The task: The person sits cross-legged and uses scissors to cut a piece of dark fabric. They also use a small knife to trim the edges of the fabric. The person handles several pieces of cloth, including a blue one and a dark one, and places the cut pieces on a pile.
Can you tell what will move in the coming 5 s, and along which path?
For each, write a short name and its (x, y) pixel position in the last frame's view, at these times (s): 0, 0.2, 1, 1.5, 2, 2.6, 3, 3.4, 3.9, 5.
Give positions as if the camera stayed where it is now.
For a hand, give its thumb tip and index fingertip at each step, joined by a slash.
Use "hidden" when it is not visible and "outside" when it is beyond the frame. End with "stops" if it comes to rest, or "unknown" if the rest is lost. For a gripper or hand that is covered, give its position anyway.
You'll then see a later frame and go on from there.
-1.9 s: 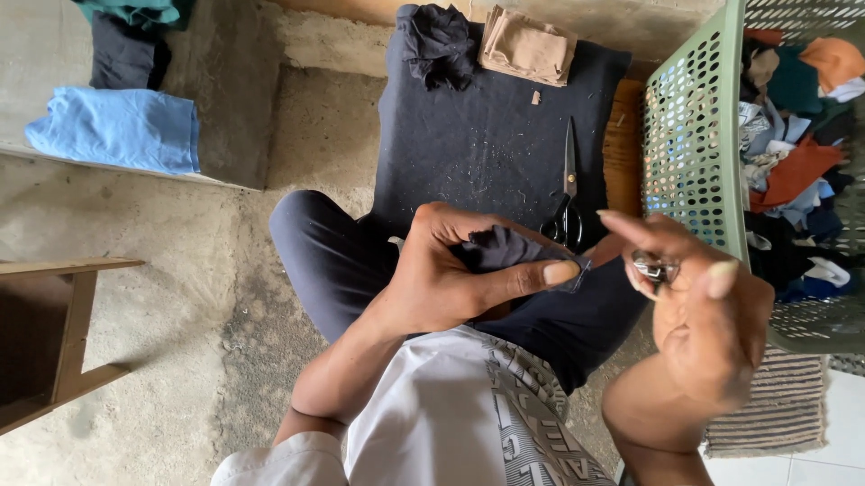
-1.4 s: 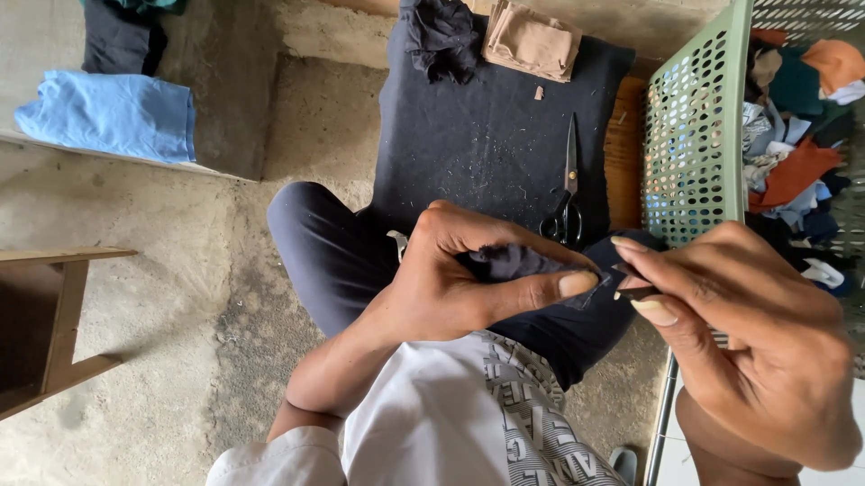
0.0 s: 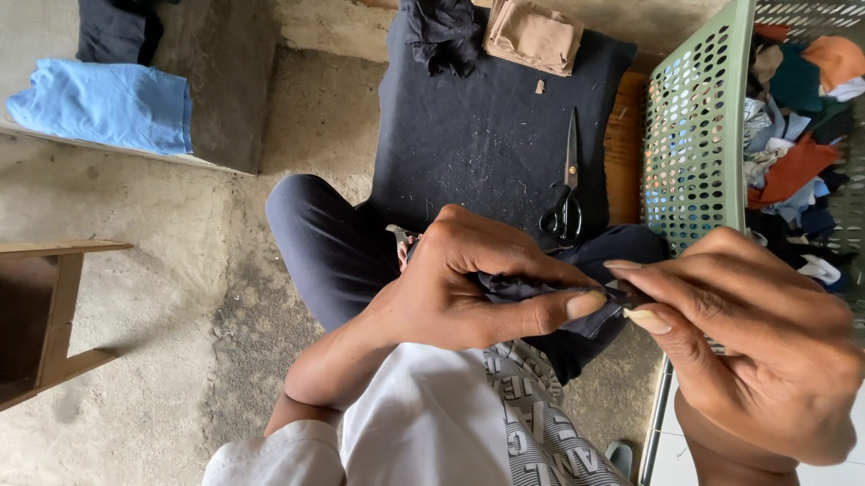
large wrinkled dark fabric piece: (541, 290) (539, 288) (529, 271) (524, 274) (525, 274) (525, 278) (525, 278) (524, 281) (527, 282) (536, 260)
small thread snips: (624, 294) (623, 289) (613, 267) (598, 270) (599, 268) (592, 270) (594, 271) (589, 271) (589, 274) (648, 258)
left hand: (590, 311)/(593, 290) (591, 311)/(593, 291) (576, 279)/(583, 275) (579, 283)/(578, 281) (583, 280)/(587, 276) (582, 288)/(581, 289) (585, 287)/(590, 285) (585, 295)/(579, 298) (590, 296)/(579, 305) (580, 279)/(586, 288)
right hand: (642, 311)/(627, 264) (632, 311)/(626, 256) (627, 275)/(614, 239) (613, 277)/(597, 243) (616, 273)/(602, 250) (602, 279)/(587, 242) (609, 267)/(590, 247) (601, 275)/(580, 241) (604, 274)/(586, 250) (651, 298)/(603, 212)

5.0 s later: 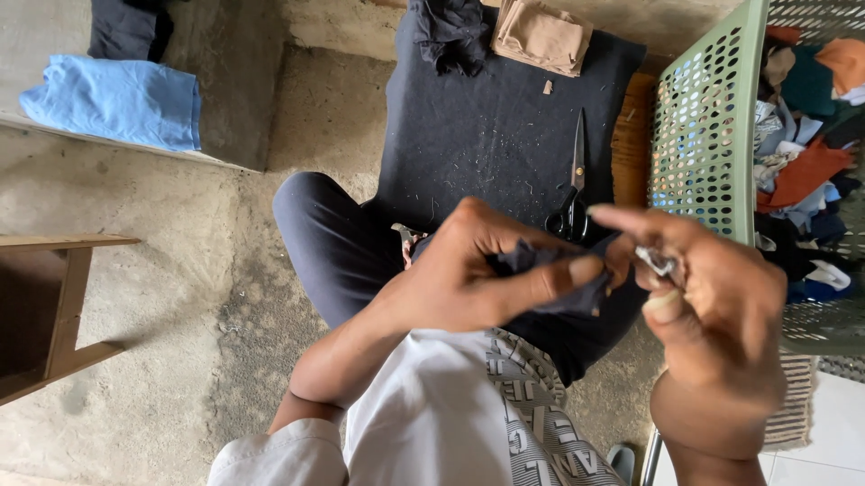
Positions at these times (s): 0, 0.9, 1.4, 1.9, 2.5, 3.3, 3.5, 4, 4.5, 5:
large wrinkled dark fabric piece: (543, 262) (585, 165) (492, 92) (573, 1) (490, 165) (490, 130) (484, 121) (499, 119) stops
small thread snips: (655, 262) (547, 180) (554, 180) stops
crumpled bunch of dark fabric pieces: (451, 35) (451, 35) (451, 35) (451, 35) (451, 35) (451, 35) (451, 35) (451, 35) (451, 35) outside
left hand: (588, 281)/(593, 291) (619, 44)/(521, 116) unknown
right hand: (659, 302)/(611, 215) (535, 167)/(553, 153) (596, 115)/(598, 105) outside/(800, 0) (564, 245)/(551, 236) (597, 113)/(599, 100) (578, 88)/(603, 61) (516, 163)/(513, 180) (529, 158)/(525, 175) (553, 154)/(555, 167)

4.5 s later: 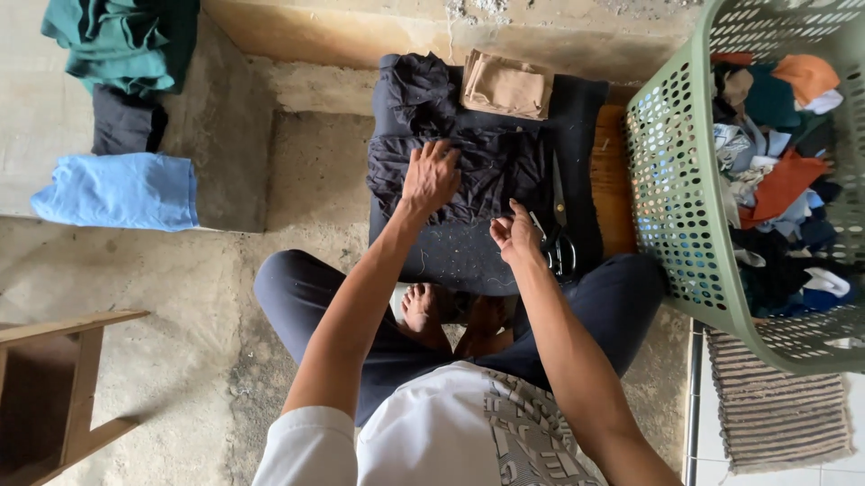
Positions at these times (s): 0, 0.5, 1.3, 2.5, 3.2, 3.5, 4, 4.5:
large wrinkled dark fabric piece: (473, 173) (473, 173) (473, 173) (428, 170) (430, 174) (448, 164) (453, 178) (448, 154)
crumpled bunch of dark fabric pieces: (419, 93) (422, 77) (481, 99) hidden hidden hidden hidden hidden
left hand: (458, 175)/(457, 156) (428, 88)/(381, 79) (447, 109)/(444, 118) (389, 189)/(375, 196) (389, 175)/(386, 181) (484, 185)/(479, 175) (430, 169)/(401, 162) (453, 148)/(423, 129)
right hand: (510, 198)/(510, 214) (533, 192)/(538, 203) (543, 193)/(540, 201) (438, 207)/(433, 202) (449, 220)/(455, 202) (466, 212)/(467, 209) (480, 178)/(493, 180) (455, 144)/(462, 148)

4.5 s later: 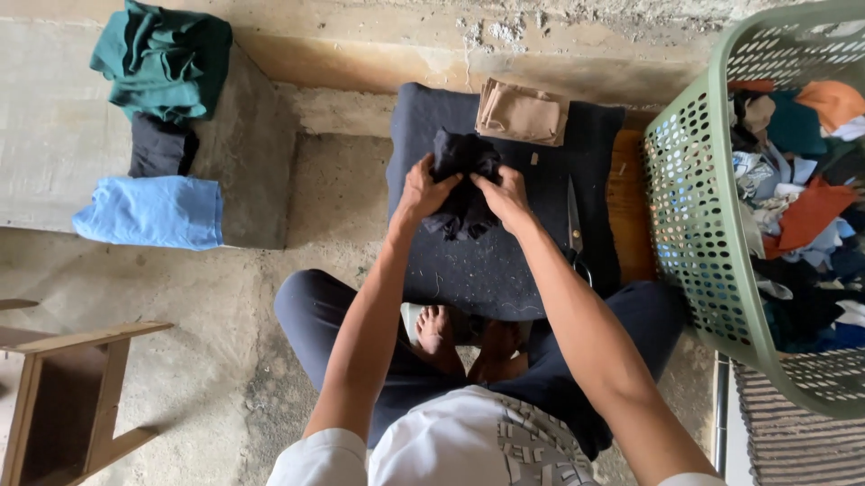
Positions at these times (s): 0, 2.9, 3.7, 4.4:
large wrinkled dark fabric piece: (462, 182) (437, 124) stops
tapered black fabric scrap: hidden outside (671, 214) (555, 219)
right hand: (469, 173)/(476, 176) outside (835, 176)/(809, 212) (671, 173)/(636, 205)

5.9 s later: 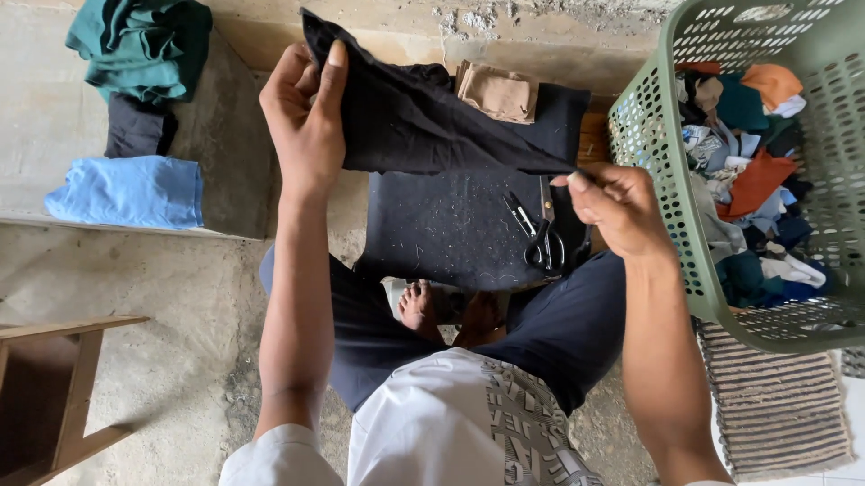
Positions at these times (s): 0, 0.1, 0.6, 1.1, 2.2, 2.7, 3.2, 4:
tapered black fabric scrap: (419, 128) (419, 131) (422, 157) (434, 185) (443, 208) (441, 217) (451, 234) (456, 256)
left hand: (338, 51)/(333, 88) (333, 57)/(326, 96) (339, 103)/(342, 121) (366, 159)/(369, 159) (398, 229)/(380, 218) (426, 259)/(418, 249) (455, 209)/(442, 208) (452, 229)/(453, 236)
right hand: (571, 191)/(564, 198) (585, 180)/(579, 197) (594, 138)/(599, 189) (550, 153)/(552, 160) (515, 237)/(520, 234) (457, 198)/(465, 191) (476, 214)/(475, 224) (463, 227)/(453, 226)

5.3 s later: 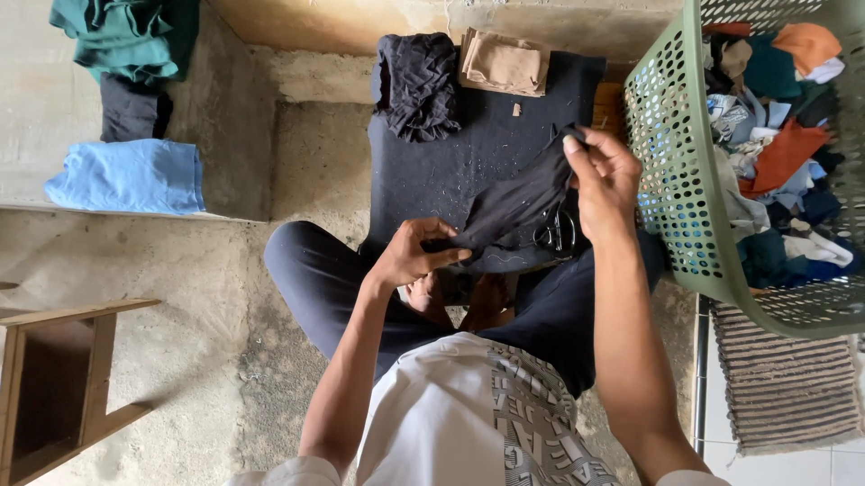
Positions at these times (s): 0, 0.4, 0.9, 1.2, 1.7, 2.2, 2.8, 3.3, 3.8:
tapered black fabric scrap: (520, 205) (527, 203) (532, 186) (521, 169) (452, 182) (481, 199) (499, 189) (518, 208) (518, 205)
left hand: (466, 258)/(458, 241) (467, 248)/(471, 247) (474, 240)/(457, 242) (461, 216)/(423, 223) (433, 185)/(420, 178) (450, 193)/(468, 171) (442, 180)/(446, 175) (451, 203)/(447, 210) (493, 188)/(489, 196)
right hand: (566, 142)/(569, 133) (572, 126)/(576, 116) (580, 109)/(582, 99) (589, 104)/(587, 99) (525, 225)/(515, 207) (508, 163)/(510, 186) (532, 142)/(546, 189) (535, 153)/(527, 159) (529, 183)/(506, 160)

